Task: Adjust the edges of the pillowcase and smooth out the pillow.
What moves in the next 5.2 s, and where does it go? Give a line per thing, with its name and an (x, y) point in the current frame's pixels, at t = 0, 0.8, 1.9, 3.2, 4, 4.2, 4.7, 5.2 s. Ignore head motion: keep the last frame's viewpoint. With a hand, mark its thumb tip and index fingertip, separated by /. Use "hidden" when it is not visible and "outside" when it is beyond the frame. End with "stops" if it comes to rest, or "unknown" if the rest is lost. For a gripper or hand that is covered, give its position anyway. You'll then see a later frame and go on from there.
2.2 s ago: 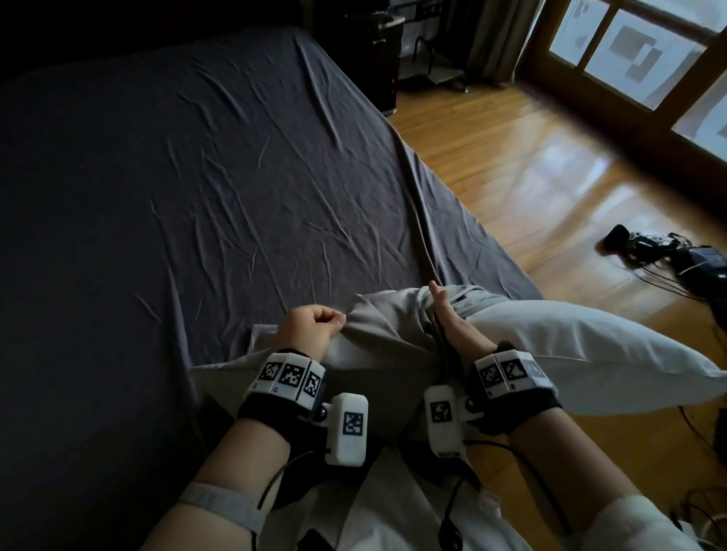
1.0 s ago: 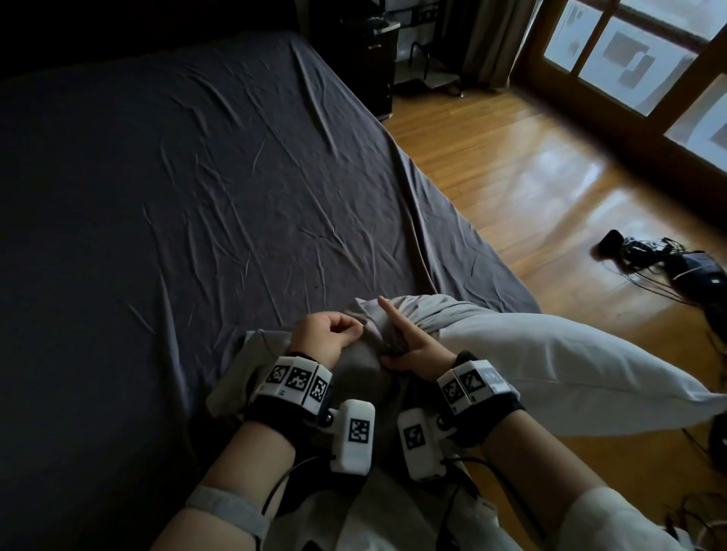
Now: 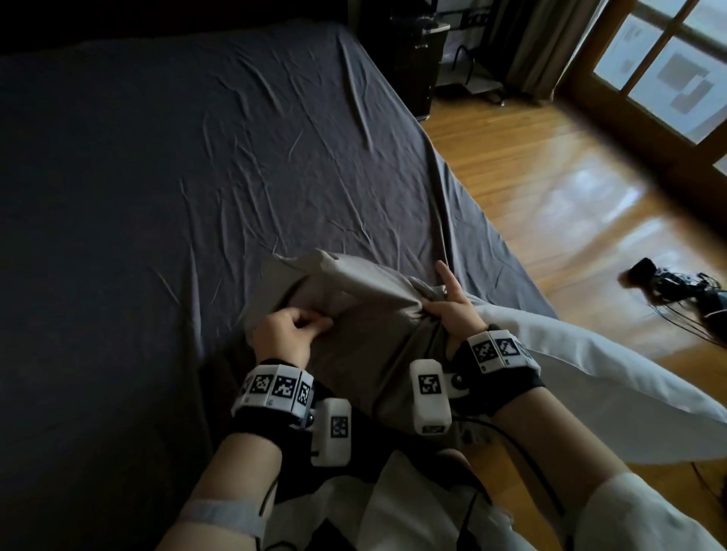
gray pillowcase: (358, 329) (351, 345) (355, 351) (377, 351) (332, 349) (326, 346) (335, 354) (339, 341)
white pillow: (585, 386) (564, 427) (570, 426) (553, 329) (541, 329) (545, 326) (575, 413) (560, 381)
left hand: (328, 315)/(319, 314) (308, 284)/(299, 286) (313, 293)/(304, 285) (366, 311)/(369, 315) (272, 280)/(270, 285) (279, 328)/(268, 327) (284, 316)/(275, 313) (335, 341)/(330, 336)
right hand: (424, 309)/(433, 265) (378, 338)/(398, 294) (379, 364)/(399, 302) (396, 344)/(391, 285) (397, 319)/(404, 273) (397, 315)/(399, 265) (374, 328)/(397, 289) (374, 307)/(396, 273)

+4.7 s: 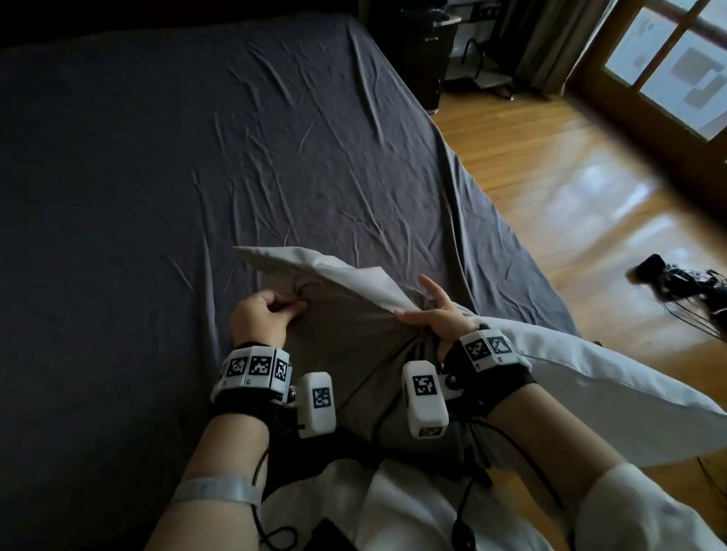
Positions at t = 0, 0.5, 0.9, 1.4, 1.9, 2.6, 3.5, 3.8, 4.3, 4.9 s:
gray pillowcase: (352, 335) (357, 322) (345, 320) (352, 325) (370, 321) (336, 311) (340, 308) (341, 315) (350, 323) (355, 325)
white pillow: (591, 392) (576, 361) (544, 354) (539, 367) (547, 375) (545, 349) (549, 319) (547, 325) (546, 337) (550, 340)
left hand: (303, 298)/(294, 294) (353, 322)/(348, 317) (324, 298)/(317, 299) (300, 271)/(297, 275) (338, 252)/(339, 260) (239, 284)/(242, 267) (297, 241)/(302, 233) (306, 227)/(298, 253) (316, 283)/(314, 279) (322, 259)/(318, 260)
right hand: (391, 310)/(412, 274) (391, 290)/(412, 257) (372, 326)/(381, 270) (374, 332)/(390, 267) (371, 344)/(386, 274) (390, 311)/(398, 257) (389, 276)/(411, 244) (390, 292)/(410, 244) (364, 307)/(367, 291) (372, 291)/(385, 302)

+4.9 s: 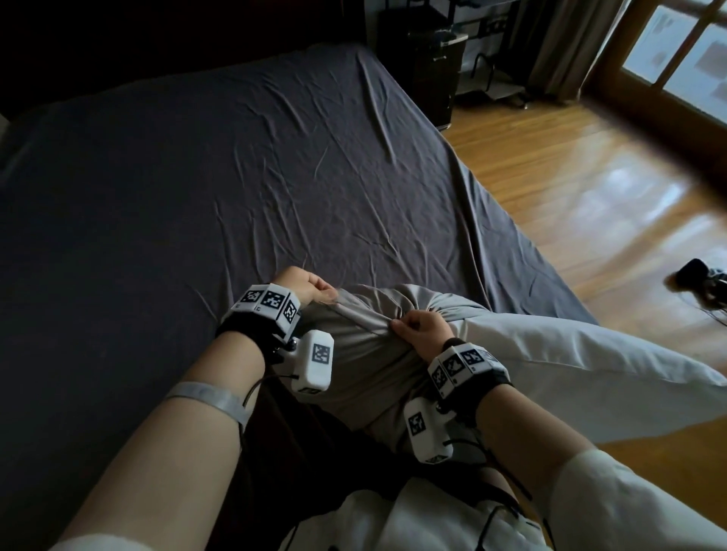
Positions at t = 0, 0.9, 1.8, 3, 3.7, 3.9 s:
gray pillowcase: (373, 358) (360, 349) (369, 357) (390, 353) (394, 345) (371, 335)
white pillow: (579, 373) (573, 362) (585, 376) (619, 375) (675, 309) (637, 290)
left hand: (337, 292)/(334, 293) (319, 335)/(296, 338) (336, 307)/(329, 303) (310, 295)/(304, 291) (216, 258)/(211, 280) (200, 255)/(198, 283)
right hand: (389, 321)/(402, 334) (395, 302)/(405, 314) (391, 326)/(405, 328) (453, 322)/(445, 315) (555, 256)/(543, 248) (518, 222)/(513, 217)

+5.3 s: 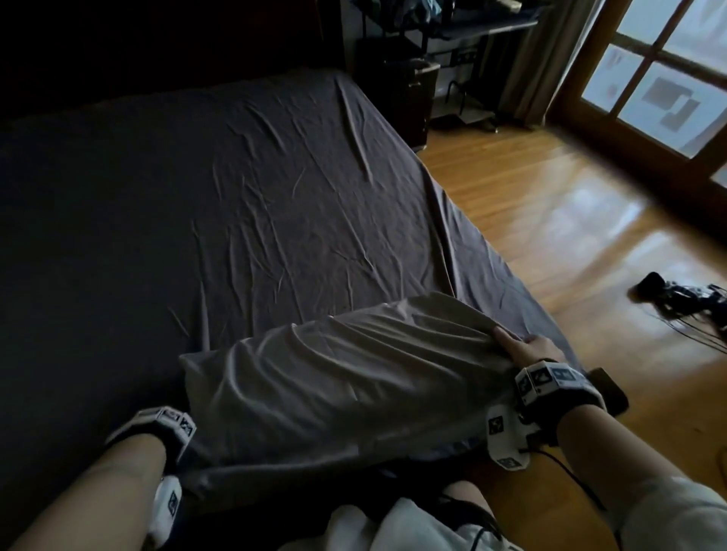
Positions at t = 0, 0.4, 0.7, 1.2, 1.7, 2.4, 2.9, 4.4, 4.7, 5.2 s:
gray pillowcase: (352, 386) (348, 417) (363, 415) (382, 410) (375, 414) (301, 254) (318, 357) (370, 338) stops
white pillow: (460, 445) (483, 348) (477, 318) (476, 305) (478, 315) (500, 224) (465, 312) (455, 261) (515, 396) hidden
left hand: (199, 407)/(195, 361) (331, 413)/(290, 384) (330, 414)/(289, 378) (349, 398)/(316, 345) (341, 351)/(327, 352) (295, 292)/(297, 293) (339, 365)/(334, 331) (407, 319)/(383, 277) (411, 317)/(395, 284) (405, 323)/(388, 290)
right hand: (496, 325)/(512, 351) (449, 379)/(462, 389) (493, 373)/(499, 382) (495, 348)/(500, 353) (485, 368)/(488, 365) (453, 293)/(458, 279) (452, 379)/(461, 376) (462, 282)/(464, 300) (490, 276)/(491, 283) (491, 286)/(487, 296)

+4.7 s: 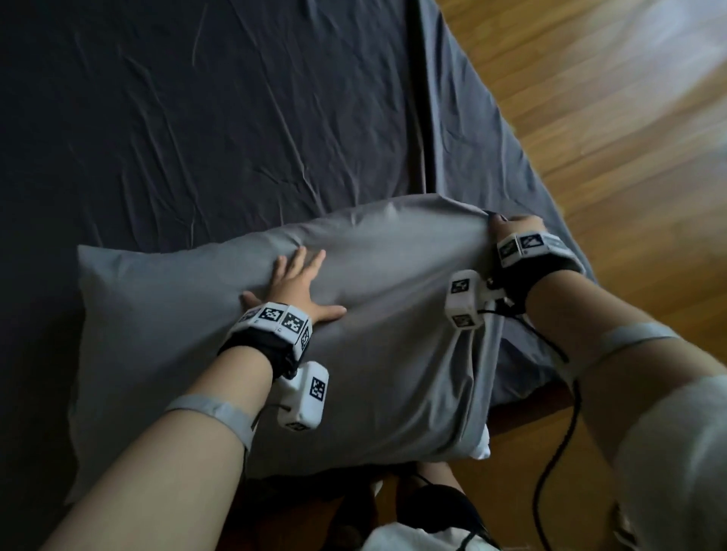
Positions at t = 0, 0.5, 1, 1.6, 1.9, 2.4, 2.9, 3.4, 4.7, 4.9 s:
gray pillowcase: (290, 347) (284, 353) (261, 381) (267, 367) (264, 362) outside (184, 508) (181, 522) (196, 435) (228, 397)
white pillow: (483, 445) hidden hidden hidden hidden hidden hidden hidden (450, 533) (453, 442)
left hand: (343, 311)/(323, 249) (335, 319)/(310, 264) (311, 415)/(297, 361) (255, 462)/(260, 484) (225, 443)/(231, 442) outside (287, 487)/(277, 409) (284, 461)/(272, 399) (248, 370)/(229, 319) (275, 409)/(244, 352)
right hand: (484, 222)/(488, 228) (483, 242)/(476, 255) (461, 459)/(470, 467) (445, 446)/(449, 443) (440, 439)/(458, 430) (423, 513)/(448, 464) (432, 441)/(444, 457) (557, 431)/(539, 459) (511, 432)/(508, 432) (484, 438)/(501, 469)

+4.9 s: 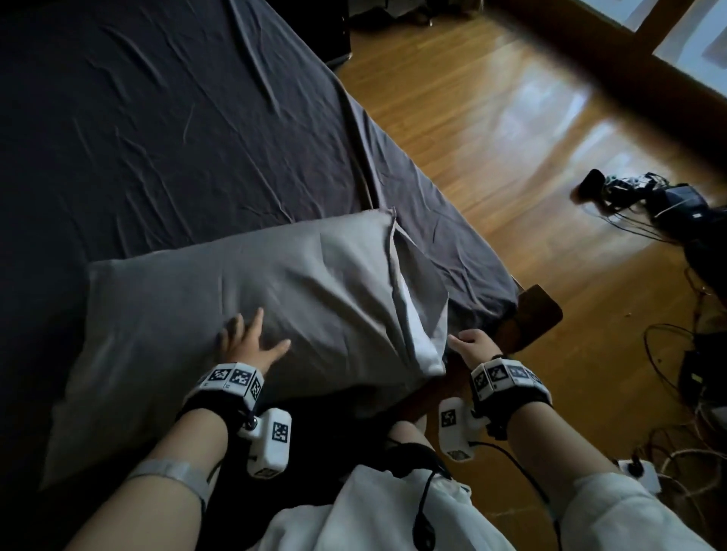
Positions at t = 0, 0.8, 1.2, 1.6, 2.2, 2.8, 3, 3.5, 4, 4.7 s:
gray pillowcase: (250, 329) (264, 319) (264, 316) (261, 317) (270, 311) (287, 301) (271, 308) (251, 325) (152, 355) (244, 333)
white pillow: (420, 335) (413, 320) hidden hidden hidden hidden hidden hidden hidden hidden
left hand: (287, 338)/(258, 302) (292, 377)/(270, 328) (292, 378)/(271, 330) (289, 372)/(270, 330) (346, 321)/(350, 316) (373, 302)/(379, 298) (294, 353)/(307, 370) (220, 397)/(233, 398) (89, 279)/(92, 298) (202, 365)/(169, 334)
right hand: (441, 337)/(455, 350) (400, 344)/(407, 344) (431, 330)/(434, 338) (476, 363)/(479, 358) (461, 365)/(460, 360) (443, 340)/(444, 346) (436, 318)/(426, 337) (409, 356)/(411, 352) (425, 187)/(414, 206) (238, 362)/(228, 324)

